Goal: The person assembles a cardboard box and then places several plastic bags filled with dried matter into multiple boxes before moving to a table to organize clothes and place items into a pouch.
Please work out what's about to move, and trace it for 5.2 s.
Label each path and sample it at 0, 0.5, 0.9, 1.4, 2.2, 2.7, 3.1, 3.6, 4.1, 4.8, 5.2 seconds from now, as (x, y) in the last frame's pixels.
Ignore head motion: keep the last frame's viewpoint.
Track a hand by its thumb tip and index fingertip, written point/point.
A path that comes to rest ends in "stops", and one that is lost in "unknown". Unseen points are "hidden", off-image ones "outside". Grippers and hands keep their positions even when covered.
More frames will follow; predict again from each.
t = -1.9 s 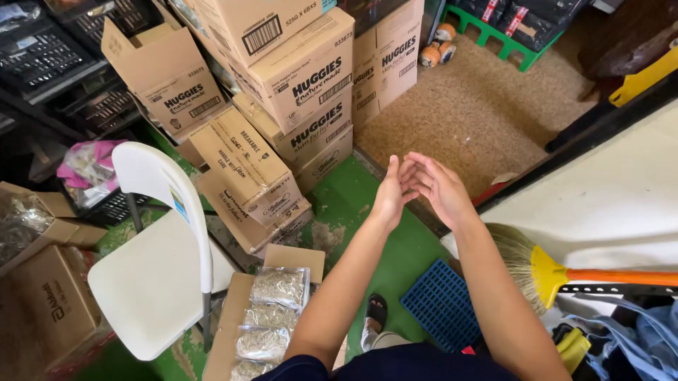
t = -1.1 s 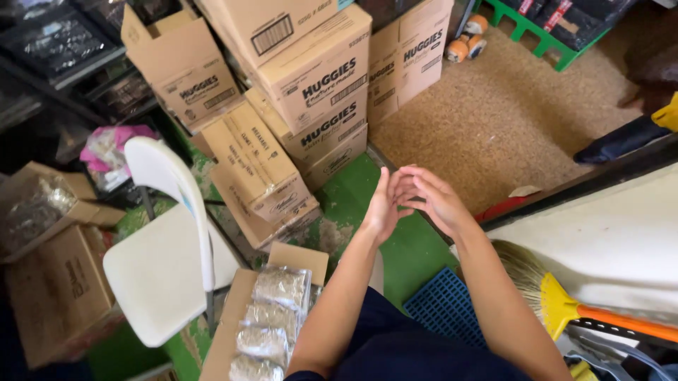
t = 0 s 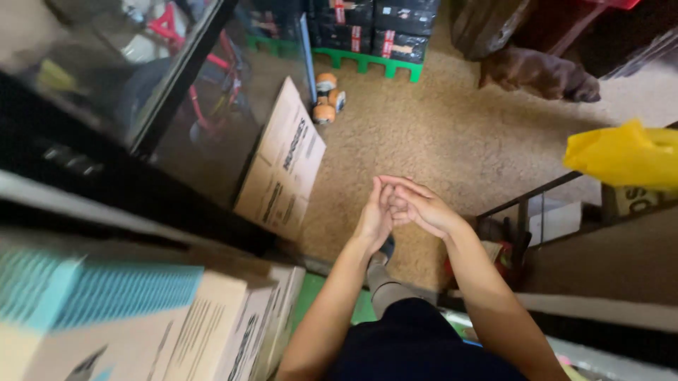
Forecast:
left hand: (378, 176)/(405, 177) (436, 41)/(457, 49) outside outside outside outside outside outside outside outside outside
right hand: (397, 189)/(383, 176) (450, 55)/(440, 47) outside outside outside outside outside outside outside outside outside

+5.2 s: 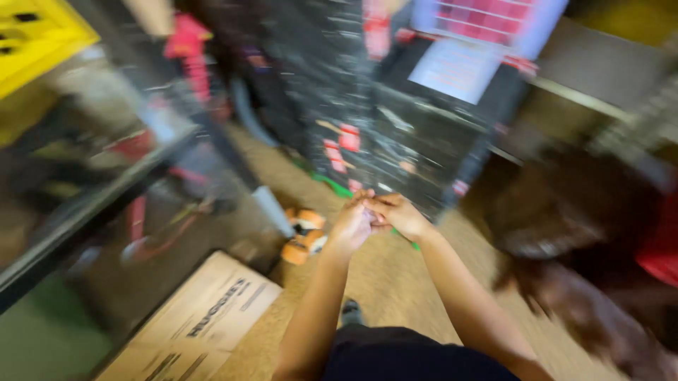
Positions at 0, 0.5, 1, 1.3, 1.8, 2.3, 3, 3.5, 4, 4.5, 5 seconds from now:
left hand: (371, 193)/(372, 200) (296, 192)/(297, 200) (316, 170)/(320, 176) (327, 168)/(333, 173) (307, 160)/(315, 166) (278, 140)/(283, 135) (297, 218)/(298, 208) (267, 342)/(274, 325) outside (160, 365)/(176, 345) (148, 322)/(160, 307)
right hand: (367, 198)/(382, 214) (286, 193)/(299, 210) (310, 171)/(321, 188) (324, 172)/(336, 189) (303, 164)/(316, 181) (270, 143)/(276, 153) (294, 226)/(299, 232) (271, 359)/(282, 362) outside (155, 380)/(142, 374) (146, 329)/(136, 327)

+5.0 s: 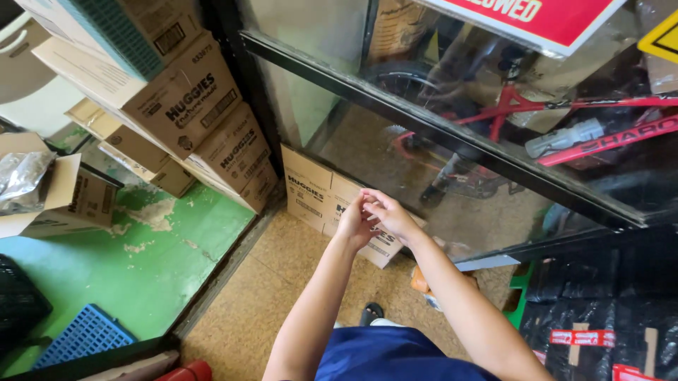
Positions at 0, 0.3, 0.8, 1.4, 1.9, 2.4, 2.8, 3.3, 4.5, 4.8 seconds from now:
flattened Huggies cardboard box: (337, 201) (337, 201) (337, 201) (337, 201) (337, 201) (330, 236) (292, 272) (142, 227) outside outside
left hand: (362, 194)/(376, 198) (347, 191)/(355, 192) (335, 207)/(340, 205) (366, 220)/(370, 206) (361, 228)/(369, 223) (333, 239)/(334, 243) (267, 272)/(271, 272) (100, 293)/(106, 292) outside outside
right hand: (362, 204)/(361, 192) (343, 207)/(345, 191) (333, 217)/(334, 200) (371, 232)/(378, 213) (379, 238)/(381, 225) (357, 253)/(356, 258) (306, 259)/(315, 248) (196, 183)/(214, 186) (8, 102)/(38, 91) outside

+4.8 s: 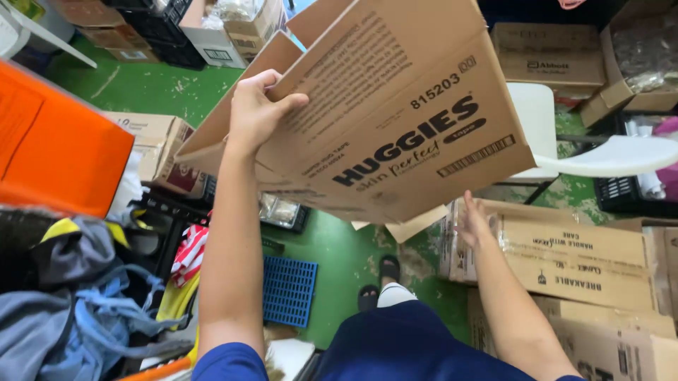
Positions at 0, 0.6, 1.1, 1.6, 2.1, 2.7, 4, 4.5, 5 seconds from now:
flattened Huggies cardboard box: (376, 122) (330, 64) (342, 13) outside (338, 18) outside outside outside outside
left hand: (309, 98)/(294, 94) (232, 43)/(197, 9) (330, 55)/outside outside outside outside outside outside outside
right hand: (467, 192)/(482, 200) (409, 95)/(408, 98) outside outside (387, 29)/(396, 21) (336, 0)/outside outside outside outside

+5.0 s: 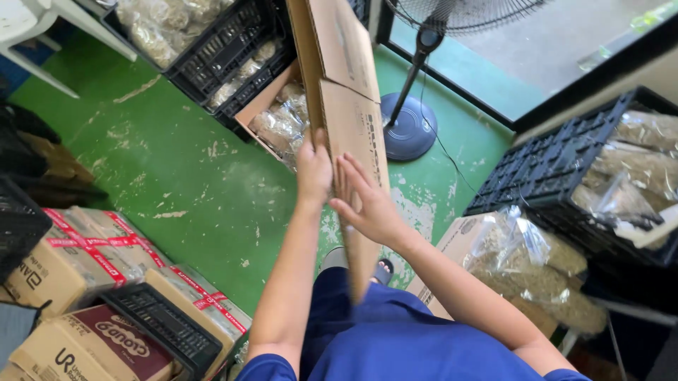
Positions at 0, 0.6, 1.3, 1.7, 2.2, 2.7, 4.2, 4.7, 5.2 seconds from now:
flattened Huggies cardboard box: (347, 138) outside outside outside outside (455, 42) stops
left hand: (318, 135)/(323, 127) (270, 3)/outside (271, 27)/(277, 27) (269, 23)/(274, 22) (268, 13)/(261, 8) (327, 48)/(323, 28) (571, 261)/(576, 254) (578, 281)/(580, 279) (593, 291)/(592, 287)
right hand: (332, 204)/(336, 160) (255, 64)/(281, 14) (280, 27)/(288, 46) (271, 20)/(284, 35) (277, 13)/(287, 12) (315, 32)/(318, 26) (585, 262)/(584, 254) (592, 276)/(597, 276) (604, 285)/(611, 289)

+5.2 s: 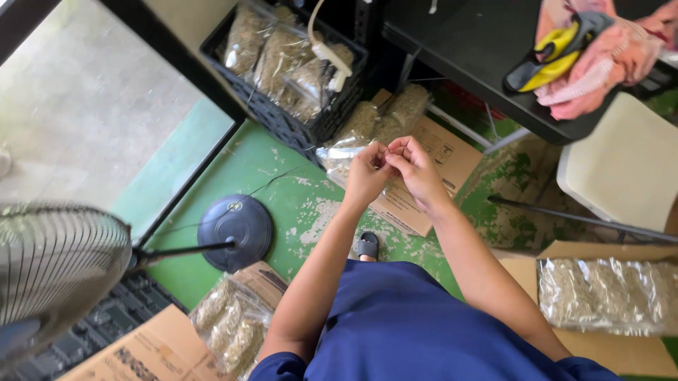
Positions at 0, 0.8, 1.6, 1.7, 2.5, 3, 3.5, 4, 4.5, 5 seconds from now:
left hand: (394, 161)/(391, 160) (485, 167)/(490, 161) (472, 138)/(475, 138) (470, 138)/(475, 138) (491, 190)/(489, 190) (534, 257)/(532, 258) (591, 287)/(591, 288) outside (619, 271)/(618, 273) (546, 243)/(542, 239)
right hand: (389, 155)/(392, 147) (478, 151)/(489, 149) (465, 127)/(476, 126) (465, 126)/(475, 126) (495, 187)/(505, 184) (539, 254)/(547, 254) (596, 282)/(604, 282) outside (648, 335)/(669, 344) (547, 340)/(552, 360)

